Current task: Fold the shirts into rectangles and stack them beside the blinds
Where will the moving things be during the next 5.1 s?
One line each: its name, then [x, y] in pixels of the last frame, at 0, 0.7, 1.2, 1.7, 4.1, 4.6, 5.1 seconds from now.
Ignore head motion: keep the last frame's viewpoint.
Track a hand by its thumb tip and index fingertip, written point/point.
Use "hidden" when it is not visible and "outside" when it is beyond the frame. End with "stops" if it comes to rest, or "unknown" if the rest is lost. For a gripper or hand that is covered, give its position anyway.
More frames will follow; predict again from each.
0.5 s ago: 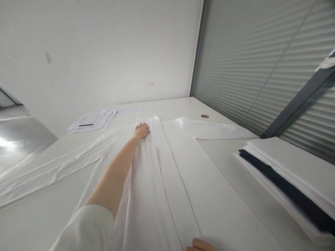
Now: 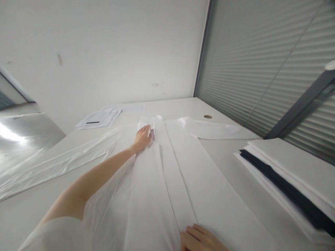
left hand: [150, 133]/[150, 127] [166, 177]/[166, 161] [162, 248]/[173, 209] outside/[179, 225] unknown

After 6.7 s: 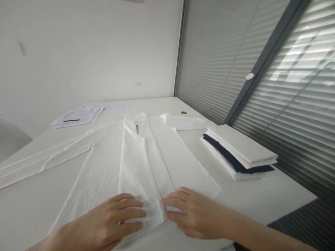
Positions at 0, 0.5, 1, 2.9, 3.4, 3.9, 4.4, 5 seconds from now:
white shirt with dark neck label: [142, 160] [142, 160] [142, 160] [141, 147] [142, 147] stops
left hand: [128, 226]/[146, 228] [115, 218]/[132, 214] [116, 232]/[137, 211] [125, 152]/[128, 148] [129, 153]/[129, 144] [130, 148]/[129, 141] [131, 148]/[130, 138] [131, 145]/[131, 138]
right hand: [178, 230]/[163, 216] [178, 199]/[167, 199] [179, 200]/[169, 197] [155, 146]/[158, 153] [155, 147]/[158, 151] [156, 144]/[157, 145] [154, 139]/[153, 136] [153, 138]/[150, 138]

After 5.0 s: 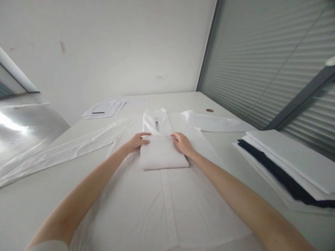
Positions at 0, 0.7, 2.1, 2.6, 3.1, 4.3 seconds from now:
left hand: [151, 143]/[151, 136] [168, 155]/[170, 145] [142, 160]/[139, 153] [140, 166]/[141, 155] [143, 162]/[141, 151] [149, 141]/[146, 138]
right hand: [174, 138]/[170, 137] [174, 137]/[171, 135] [187, 157]/[187, 150] [186, 161]/[185, 153] [184, 157]/[183, 152] [176, 137]/[175, 133]

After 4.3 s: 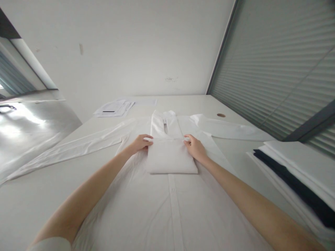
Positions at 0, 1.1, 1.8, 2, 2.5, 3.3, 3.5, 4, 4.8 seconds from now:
left hand: [157, 143]/[154, 139] [174, 159]/[172, 143] [171, 163]/[165, 145] [169, 165]/[162, 146] [168, 166]/[161, 146] [165, 162]/[164, 149] [168, 172]/[170, 162] [162, 173]/[173, 163] [148, 163]/[147, 159]
right hand: [185, 141]/[184, 137] [165, 152]/[167, 143] [166, 153]/[169, 143] [167, 154]/[169, 143] [171, 156]/[175, 145] [167, 166]/[169, 150] [169, 164]/[173, 158] [182, 174]/[179, 163] [193, 162]/[195, 167]

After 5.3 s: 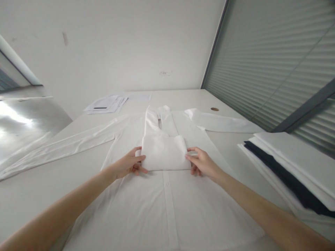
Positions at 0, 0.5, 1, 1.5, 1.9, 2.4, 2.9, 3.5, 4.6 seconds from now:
white shirt with dark neck label: [164, 144] [164, 145] [165, 145] [164, 144] [164, 144] [164, 144] [163, 145] [164, 155] [166, 161]
left hand: [148, 156]/[143, 148] [146, 153]/[139, 143] [172, 146]/[168, 138] [168, 150]/[168, 138] [165, 160]/[165, 145] [158, 173]/[164, 163] [153, 168]/[161, 164] [154, 180]/[159, 181] [167, 181]/[171, 164]
right hand: [186, 155]/[186, 152] [186, 153]/[187, 149] [186, 155]/[185, 149] [169, 149]/[167, 141] [166, 158]/[166, 144] [174, 171]/[173, 162] [179, 164]/[174, 164] [190, 176]/[183, 181] [160, 126]/[161, 124]

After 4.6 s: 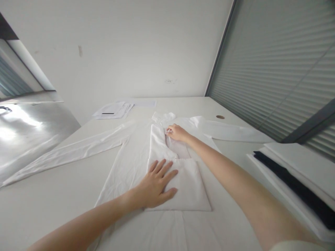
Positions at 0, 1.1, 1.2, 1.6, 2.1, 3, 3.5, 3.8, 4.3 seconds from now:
white shirt with dark neck label: [175, 169] [174, 167] [175, 167] [174, 166] [173, 166] [174, 177] [174, 176] [175, 177] [175, 181]
left hand: [175, 191]/[179, 172] [176, 193]/[178, 172] [177, 190]/[177, 171] [178, 157]/[182, 148] [175, 157]/[178, 152] [153, 148]/[150, 141] [149, 184]/[145, 191] [153, 179]/[152, 185] [156, 195]/[156, 199]
right hand: [166, 133]/[167, 131] [161, 131]/[162, 128] [160, 131]/[161, 128] [160, 130]/[161, 127] [159, 128]/[161, 125] [180, 161]/[180, 157] [200, 184]/[198, 176] [199, 185]/[202, 188] [199, 192]/[198, 175]

